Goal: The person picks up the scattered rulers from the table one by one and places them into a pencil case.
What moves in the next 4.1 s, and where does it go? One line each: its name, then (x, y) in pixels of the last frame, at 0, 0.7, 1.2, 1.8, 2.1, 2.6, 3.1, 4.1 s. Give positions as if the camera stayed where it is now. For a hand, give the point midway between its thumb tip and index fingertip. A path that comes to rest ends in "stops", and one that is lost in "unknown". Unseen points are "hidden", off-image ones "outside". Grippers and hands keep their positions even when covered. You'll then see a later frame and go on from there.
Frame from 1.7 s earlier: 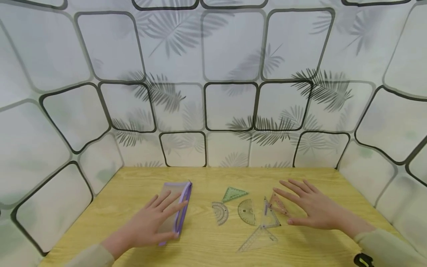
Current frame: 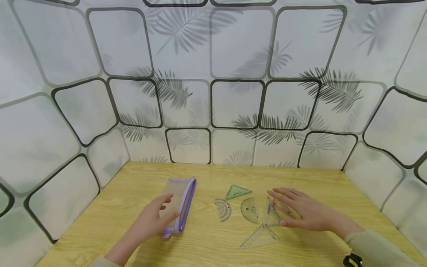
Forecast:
left hand: (177, 203) (179, 207) (184, 212) (185, 212) (182, 212) (177, 214) (173, 213) (171, 209)
right hand: (274, 206) (267, 211) (264, 218) (263, 226) (263, 229) stops

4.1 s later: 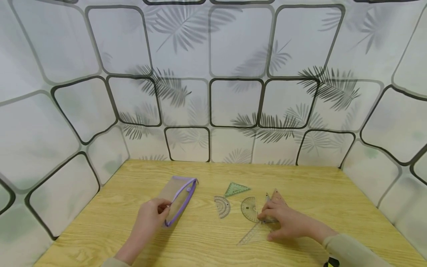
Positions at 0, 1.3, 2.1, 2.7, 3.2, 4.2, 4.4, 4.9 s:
long clear triangle ruler: (258, 234) (258, 234) (255, 232) (256, 225) (253, 218) (237, 208) (235, 207) (227, 201)
right hand: (260, 228) (262, 226) (261, 223) (260, 217) (257, 214) (239, 201) (237, 199) (231, 195)

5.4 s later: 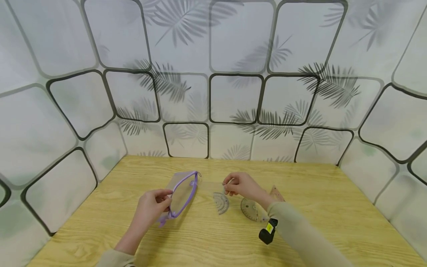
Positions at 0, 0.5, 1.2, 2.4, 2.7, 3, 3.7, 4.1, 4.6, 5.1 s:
purple mesh pencil case: (179, 195) (180, 195) (186, 195) (188, 198) (189, 197) (190, 196) (190, 197) (190, 197) stops
long clear triangle ruler: (218, 191) (212, 188) (207, 188) (197, 192) (195, 193) (194, 193) hidden hidden hidden hidden
left hand: (172, 196) (172, 195) (178, 195) (184, 199) (184, 198) (185, 198) (184, 197) (184, 197) (182, 199) (181, 202)
right hand: (224, 186) (218, 183) (213, 183) (206, 185) (205, 188) (203, 188) (205, 186) (205, 185) (208, 186) (213, 187)

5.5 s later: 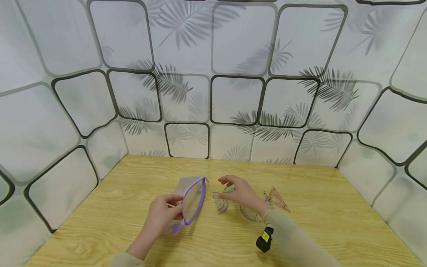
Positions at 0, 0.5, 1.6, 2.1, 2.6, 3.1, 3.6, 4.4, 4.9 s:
purple mesh pencil case: (187, 201) (186, 204) (185, 208) (185, 210) stops
left hand: (182, 203) (178, 203) (178, 208) stops
right hand: (218, 187) (228, 188) (240, 190) (245, 190) (249, 189) (257, 190) (263, 191) (268, 190) (270, 189)

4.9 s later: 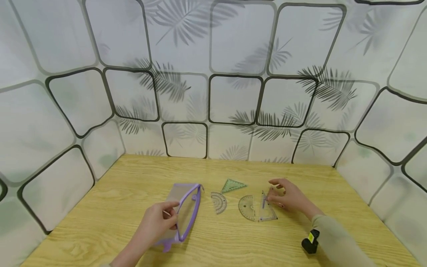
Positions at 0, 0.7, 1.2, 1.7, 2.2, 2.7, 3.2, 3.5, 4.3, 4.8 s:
orange transparent triangle ruler: (274, 197) (274, 197) (275, 196) (273, 196) (272, 195) (270, 195) (268, 194) (267, 193) stops

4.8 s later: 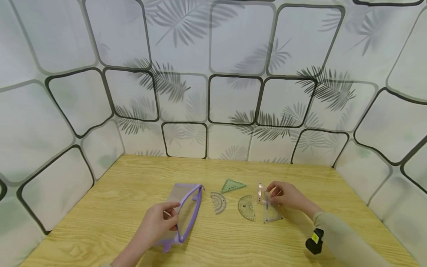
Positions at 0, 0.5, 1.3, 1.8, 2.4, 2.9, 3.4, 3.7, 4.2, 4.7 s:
orange transparent triangle ruler: (264, 194) (262, 196) (259, 193) (255, 194) (238, 198) (226, 199) (216, 198) (213, 200) (206, 202) (200, 203)
right hand: (268, 196) (267, 197) (262, 195) (258, 195) (242, 199) (231, 198) (223, 199) (221, 201) (212, 203) (206, 201)

